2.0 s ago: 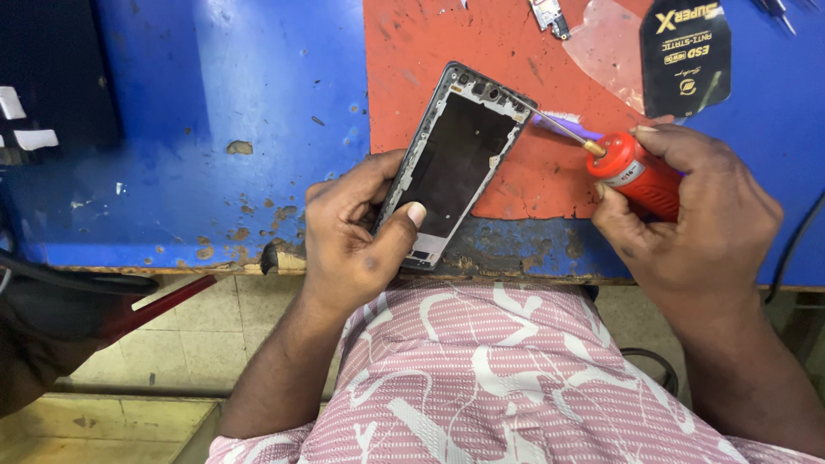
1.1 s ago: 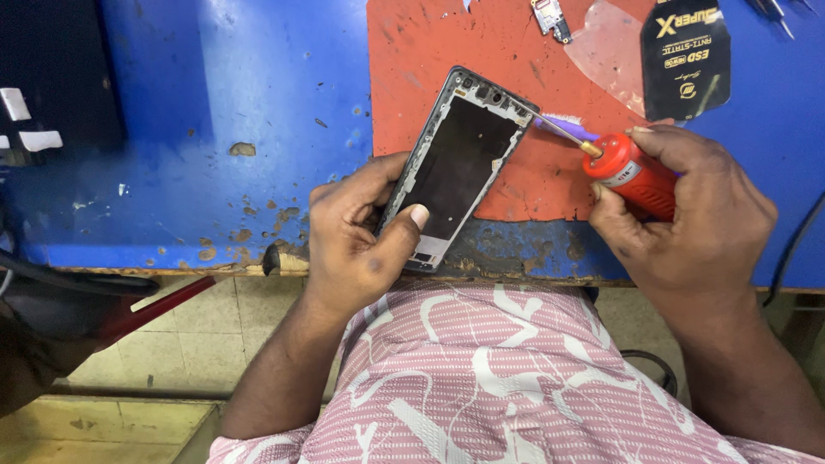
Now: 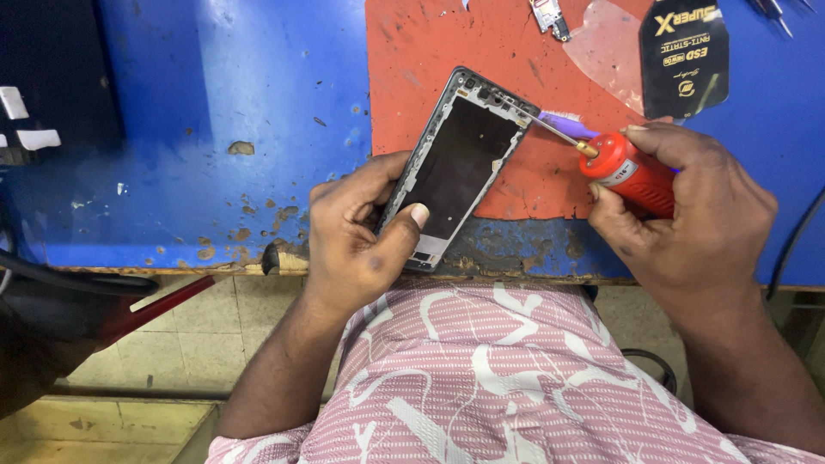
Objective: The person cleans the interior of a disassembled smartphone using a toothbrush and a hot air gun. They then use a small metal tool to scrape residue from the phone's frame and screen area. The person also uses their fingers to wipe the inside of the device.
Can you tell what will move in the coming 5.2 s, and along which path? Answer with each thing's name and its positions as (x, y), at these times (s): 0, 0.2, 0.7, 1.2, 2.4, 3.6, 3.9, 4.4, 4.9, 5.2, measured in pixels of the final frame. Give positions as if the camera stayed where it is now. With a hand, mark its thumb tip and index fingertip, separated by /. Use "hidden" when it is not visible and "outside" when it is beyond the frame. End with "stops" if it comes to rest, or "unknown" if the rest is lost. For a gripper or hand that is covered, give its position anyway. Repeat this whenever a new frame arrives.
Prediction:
smartphone frame with black inner panel: (458, 169) (458, 169) (459, 169) (460, 170) (452, 155) (432, 171) (443, 148) (399, 172) (420, 202) (424, 200)
red rotary tool with metal tip: (634, 178) (635, 178) (635, 178) (634, 179) (711, 164) (658, 168) stops
purple toothbrush: (574, 128) (574, 128) (574, 128) (574, 128) (574, 128) (586, 168) (435, 199) (544, 56) (567, 85) (517, 96)
left hand: (414, 209)/(423, 158) (414, 209)/(423, 158) (414, 207)/(423, 159) (413, 207)/(424, 159) (412, 198)/(415, 146) (448, 194)/(468, 151) (459, 197)/(470, 196) (425, 205)/(438, 155) (433, 209)/(452, 147) (434, 212)/(446, 156)
right hand: (596, 179)/(646, 138) (595, 179)/(645, 138) (594, 183)/(649, 140) (593, 181)/(647, 142) (665, 182)/(742, 126) (585, 184)/(627, 153) (456, 206)/(511, 192) (554, 100)/(626, 109) (604, 117)/(652, 117) (548, 127)/(591, 131)

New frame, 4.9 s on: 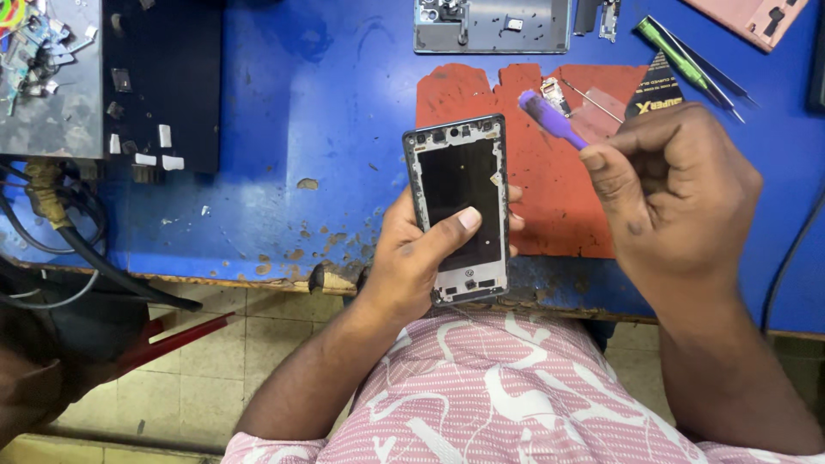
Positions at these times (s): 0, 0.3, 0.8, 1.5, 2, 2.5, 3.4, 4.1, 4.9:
smartphone frame with black inner panel: (460, 209) (462, 208) (423, 172) (394, 137) (373, 158) (368, 158) (450, 147) (399, 147) (426, 192)
purple toothbrush: (567, 131) (531, 140) (570, 168) (510, 252) (526, 229) (483, 264) (459, 208) (532, 162) (501, 172)
left hand: (472, 210)/(485, 171) (471, 215)/(480, 179) (436, 187)/(438, 137) (378, 131)/(411, 89) (286, 154)/(395, 128) (290, 173)/(400, 135) (376, 175)/(451, 157) (306, 151)/(424, 125) (440, 201)/(449, 165)
right hand: (593, 150)/(625, 152) (555, 159)/(584, 163) (597, 185)/(616, 187) (521, 262)/(548, 258) (538, 231)/(571, 234) (491, 263)/(513, 259) (477, 228)/(505, 230) (512, 187)/(546, 193) (516, 191)/(547, 195)

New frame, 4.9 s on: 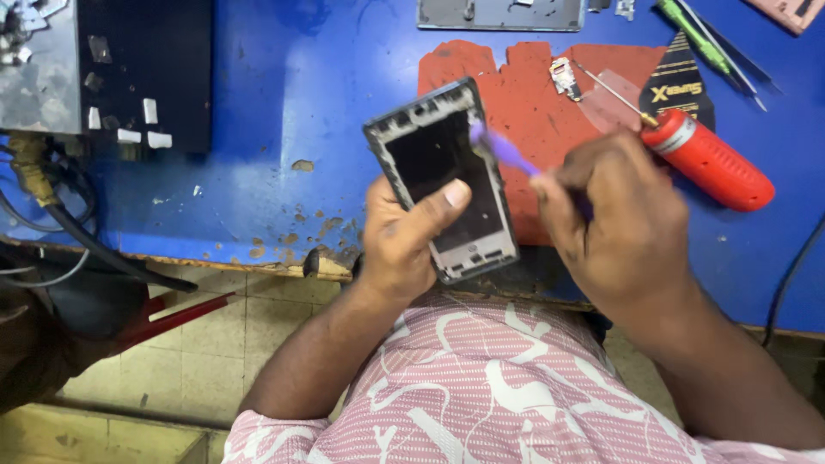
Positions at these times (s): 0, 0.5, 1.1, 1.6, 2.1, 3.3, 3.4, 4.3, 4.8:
smartphone frame with black inner panel: (443, 180) (440, 187) (486, 231) (490, 274) hidden (446, 199) (446, 204) (458, 222) (471, 208)
red rotary tool with metal tip: (705, 159) (705, 159) (705, 159) (705, 159) (694, 154) (748, 146) (744, 145) (716, 113) (716, 113)
purple toothbrush: (522, 162) (643, 203) (646, 186) (653, 189) (661, 196) (661, 196) (661, 196) (647, 187) (659, 199)
left hand: (458, 191)/(469, 152) (451, 196)/(475, 147) (483, 243)/(521, 199) (393, 248)/(524, 182) outside/(659, 450) (366, 156)/(446, 112) (362, 157)/(448, 113) (369, 158)/(472, 139) (368, 221)/(433, 106)
right hand: (539, 183)/(572, 189) (649, 211)/(677, 216) (660, 201)/(675, 199) (686, 194)/(698, 191) (675, 186)/(702, 127) (715, 164)/(747, 121) (722, 163)/(747, 135) (676, 200)/(698, 190) (575, 257)/(576, 250)

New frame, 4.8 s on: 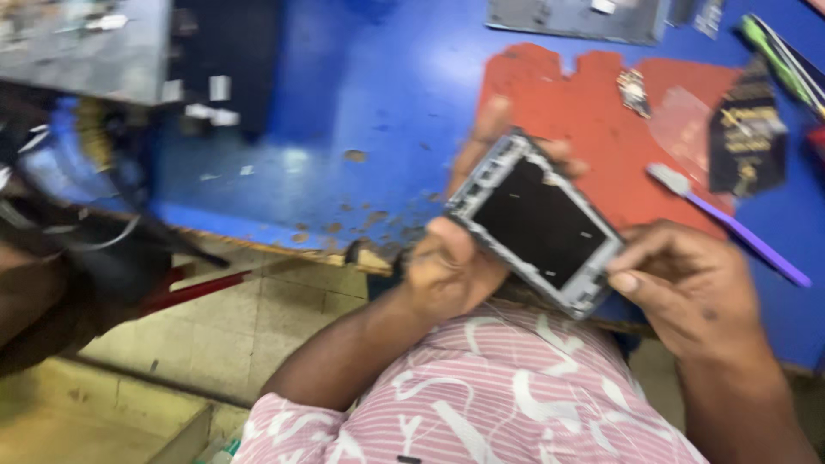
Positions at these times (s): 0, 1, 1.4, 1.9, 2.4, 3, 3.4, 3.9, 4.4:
smartphone frame with black inner panel: (535, 223) (591, 227) (597, 224) (598, 225) (597, 224) (598, 226) (598, 226) (597, 228) (592, 217)
small thin metal blade: hidden (526, 229) (518, 230) (519, 228) (517, 230) hidden hidden hidden (559, 232)
left hand: (431, 228)/(501, 110) (535, 254)/(553, 152) (536, 260)/(561, 160) (535, 256)/(559, 168) (548, 246)/(562, 169) (548, 254)/(561, 173) (552, 251)/(563, 174) (552, 256)/(563, 176) (541, 252)/(551, 165)
right hand: (620, 277)/(622, 270) (535, 232)/(543, 219) (525, 234)/(536, 222) (525, 228)/(543, 220) (521, 232)/(537, 223) (522, 230)/(542, 225) (523, 233)/(544, 228) (539, 244)/(557, 231) (568, 245)/(581, 227)

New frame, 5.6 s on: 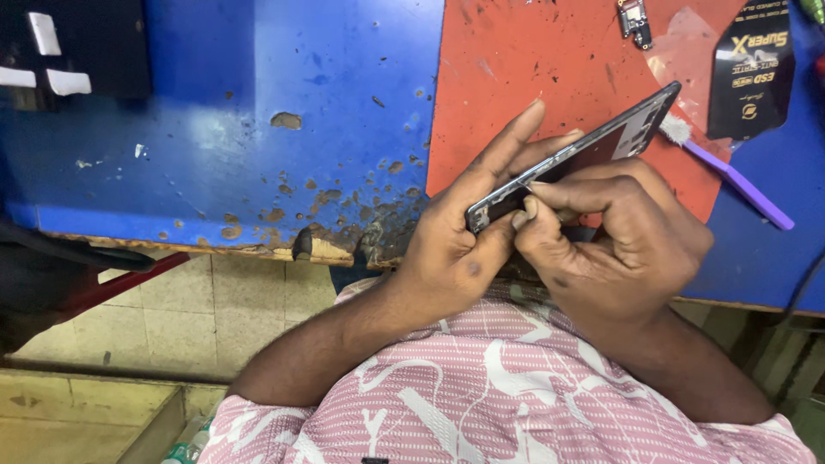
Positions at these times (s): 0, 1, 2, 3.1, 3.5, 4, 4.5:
small thin metal blade: (528, 189) (543, 179) (577, 171) (678, 105) (648, 126) (673, 108) (620, 121)
right hand: (530, 195)/(553, 190) (541, 186)/(570, 177) (575, 179)/(606, 170) (704, 126)/(705, 128) (663, 137)/(677, 148) (683, 112)/(698, 122) (635, 129)/(649, 130)

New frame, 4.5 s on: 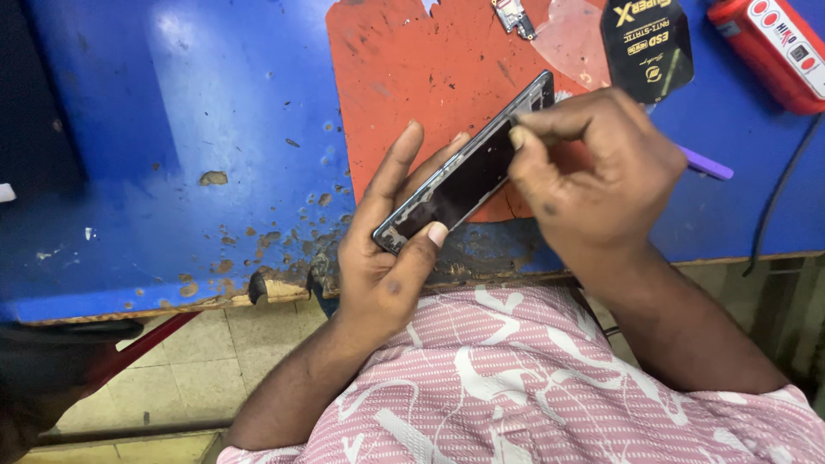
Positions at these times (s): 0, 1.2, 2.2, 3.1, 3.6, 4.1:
small thin metal blade: (513, 120) (506, 128) (478, 152) (473, 157) (449, 188) (451, 190)
right hand: (531, 125)/(542, 124) (518, 129)/(532, 131) (484, 159)/(506, 154) (473, 170)/(490, 167) (457, 200)/(479, 195) (466, 198)/(483, 190)

